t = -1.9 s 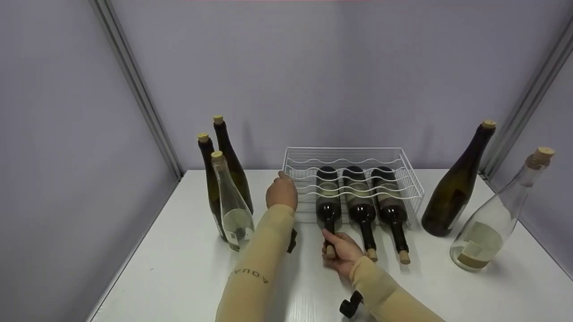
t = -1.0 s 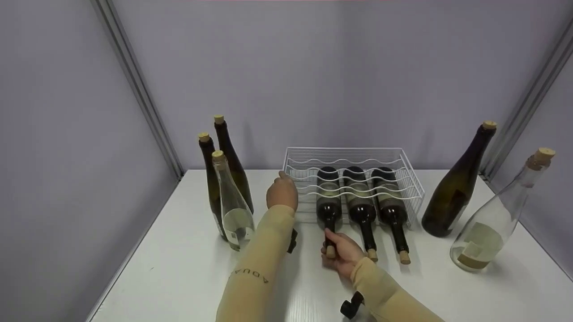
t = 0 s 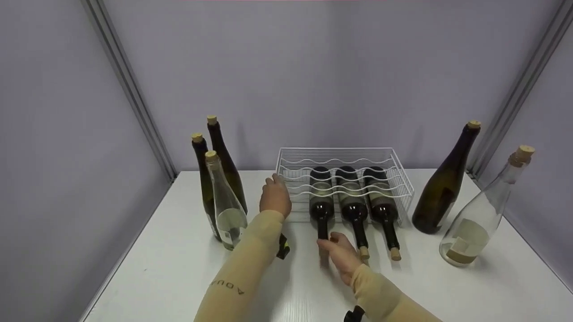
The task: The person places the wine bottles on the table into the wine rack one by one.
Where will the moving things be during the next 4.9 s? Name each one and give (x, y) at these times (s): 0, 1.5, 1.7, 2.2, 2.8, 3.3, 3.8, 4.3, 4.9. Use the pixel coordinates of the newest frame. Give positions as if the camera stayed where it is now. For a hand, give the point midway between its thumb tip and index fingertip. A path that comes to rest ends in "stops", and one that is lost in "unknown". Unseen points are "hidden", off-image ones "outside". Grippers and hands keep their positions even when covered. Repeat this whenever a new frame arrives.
clear glass bottle with white label: (229, 209) (229, 209) (229, 211) (230, 211) (239, 210) (245, 208) (258, 209) (279, 214) (305, 232)
left hand: (277, 182) (214, 222) (221, 224) (232, 227) (243, 228) (251, 226) (260, 226) (269, 223) (278, 231)
right hand: (321, 237) (341, 229) (339, 230) (339, 231) (338, 231) (337, 231) (336, 229) (338, 222) (334, 223)

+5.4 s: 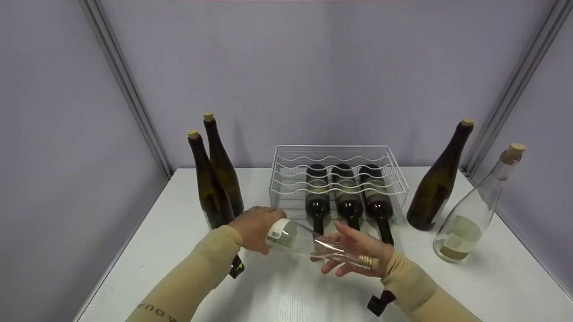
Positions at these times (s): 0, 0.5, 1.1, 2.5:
left hand: (274, 237) (273, 240) (276, 230) (270, 182)
right hand: (323, 235) (317, 256) (316, 255) (306, 260)

